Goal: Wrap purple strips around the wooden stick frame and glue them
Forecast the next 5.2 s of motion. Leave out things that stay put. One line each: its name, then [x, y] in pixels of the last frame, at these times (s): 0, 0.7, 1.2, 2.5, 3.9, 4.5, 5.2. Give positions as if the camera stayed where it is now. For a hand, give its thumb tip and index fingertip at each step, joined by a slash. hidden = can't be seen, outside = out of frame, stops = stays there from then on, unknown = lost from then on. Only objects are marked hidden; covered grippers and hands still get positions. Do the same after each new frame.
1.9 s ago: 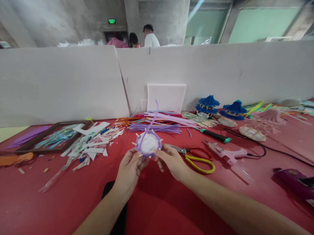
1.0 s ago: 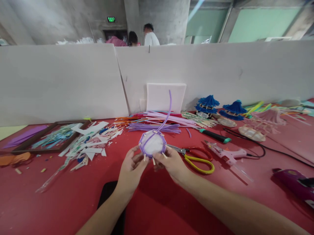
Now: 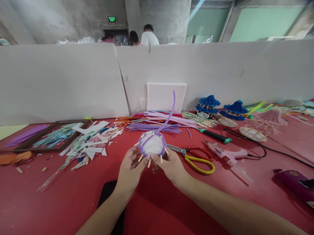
wooden stick frame wrapped with purple pipe cleaner: [153, 145] [153, 145] [161, 139] [158, 142] [156, 145] [156, 146] [155, 147]
left hand: [149, 155]/[143, 145] [149, 155]/[144, 146] [141, 150]/[135, 146] [132, 146]/[128, 145] [132, 151]/[134, 148] [132, 147]/[128, 144] [143, 151]/[144, 146]
right hand: [151, 155]/[155, 156] [151, 155]/[154, 155] [158, 147]/[160, 150] [156, 151]/[160, 152] [154, 154]/[158, 157] stops

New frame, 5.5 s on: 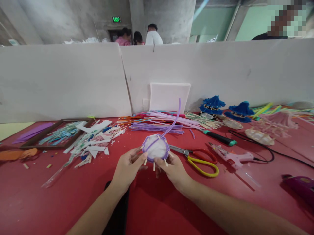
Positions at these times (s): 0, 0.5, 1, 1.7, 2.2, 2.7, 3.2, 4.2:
wooden stick frame wrapped with purple pipe cleaner: [156, 149] [154, 150] [154, 149] [149, 148] [153, 150] [151, 149] [150, 151] [153, 157]
left hand: [149, 153]/[146, 146] [147, 155]/[146, 148] [148, 155]/[145, 151] [145, 155]/[144, 152] [151, 157]/[148, 151] [149, 156]/[145, 152] [149, 157]/[148, 147] [150, 157]/[148, 152]
right hand: [154, 157]/[158, 160] [153, 159]/[156, 159] [153, 158]/[158, 160] [153, 164]/[152, 157] [153, 165]/[150, 163] [153, 167]/[149, 162] [154, 151]/[151, 149] [150, 153]/[151, 156]

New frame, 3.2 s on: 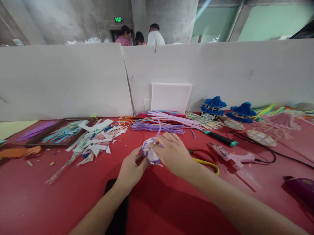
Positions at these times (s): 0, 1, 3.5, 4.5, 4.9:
wooden stick frame wrapped with purple pipe cleaner: [151, 150] [154, 156] [151, 147] [154, 150] [155, 151]
pink hot glue gun: [232, 157] [232, 157] [227, 158] [174, 168] [172, 166]
left hand: [150, 157]/[149, 146] [150, 157]/[149, 151] [143, 150]/[141, 150] [146, 155]/[147, 151] [147, 156]/[148, 150]
right hand: [155, 150]/[151, 148] [151, 153]/[152, 155] [239, 156]/[231, 154] [176, 162]/[171, 156] [177, 163]/[172, 159]

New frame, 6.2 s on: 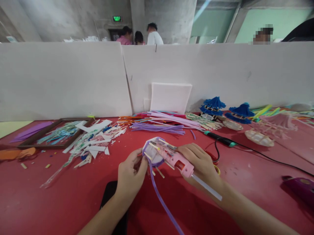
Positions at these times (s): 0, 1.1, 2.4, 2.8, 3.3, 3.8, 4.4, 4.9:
wooden stick frame wrapped with purple pipe cleaner: [155, 152] [152, 148] [151, 152] [156, 151] [157, 153] [157, 153] [155, 148] [159, 147]
pink hot glue gun: [177, 161] [235, 161] stops
left hand: [147, 157]/[148, 152] [143, 150]/[144, 147] [144, 152]/[144, 150] [148, 153]/[147, 153] [149, 156]/[149, 155] [151, 157]/[152, 157] [150, 153]/[149, 153] [157, 160]/[156, 154]
right hand: [180, 158]/[176, 154] [232, 145]/[224, 142] [165, 168]/[156, 165] [158, 168]/[152, 161] [157, 169]/[153, 165] [157, 169]/[153, 169] [162, 156]/[164, 165] [159, 156]/[159, 164]

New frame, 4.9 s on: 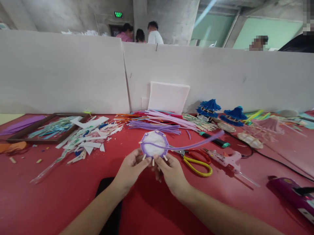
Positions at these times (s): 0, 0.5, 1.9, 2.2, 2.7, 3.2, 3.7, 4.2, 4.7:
wooden stick frame wrapped with purple pipe cleaner: [155, 145] [152, 145] [159, 142] [158, 142] [156, 145] [165, 139] [170, 136] [180, 129] [175, 132]
left hand: [153, 158]/[151, 152] [151, 156]/[150, 155] [141, 149]/[139, 145] [138, 148]/[140, 142] [151, 155]/[146, 166] [139, 151]/[137, 162] [143, 159]/[136, 145] [152, 167]/[142, 148] [152, 140]/[151, 133]
right hand: [155, 154]/[154, 162] [155, 156]/[153, 164] [159, 151]/[159, 162] [158, 151]/[158, 161] [155, 154]/[156, 161] [163, 148]/[163, 156] [168, 145]/[167, 154] [178, 136]/[179, 143] [173, 140]/[173, 149]

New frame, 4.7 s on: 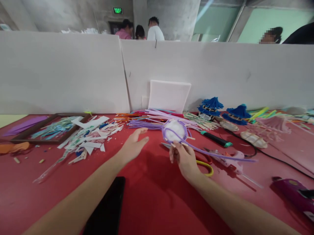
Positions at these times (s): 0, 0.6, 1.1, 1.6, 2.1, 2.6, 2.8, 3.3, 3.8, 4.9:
wooden stick frame wrapped with purple pipe cleaner: [175, 132] [153, 143] [151, 146] [150, 146] [151, 148] [151, 148] [151, 149] [151, 148] [154, 157] [157, 176]
left hand: [152, 141]/[151, 133] [146, 147]/[145, 140] [147, 148]/[145, 141] [146, 147]/[144, 142] [146, 149]/[145, 149] [147, 148]/[144, 146] [146, 149]/[145, 146] [147, 149]/[146, 144] [149, 153]/[150, 148] [156, 160]/[154, 160]
right hand: [173, 141]/[173, 150] [154, 159]/[157, 166] [155, 149]/[153, 147] [155, 148]/[150, 146] [154, 147]/[152, 147] [150, 146]/[148, 146] [151, 145]/[148, 144] [152, 142]/[154, 143] [163, 149]/[159, 151] [163, 159]/[155, 158]

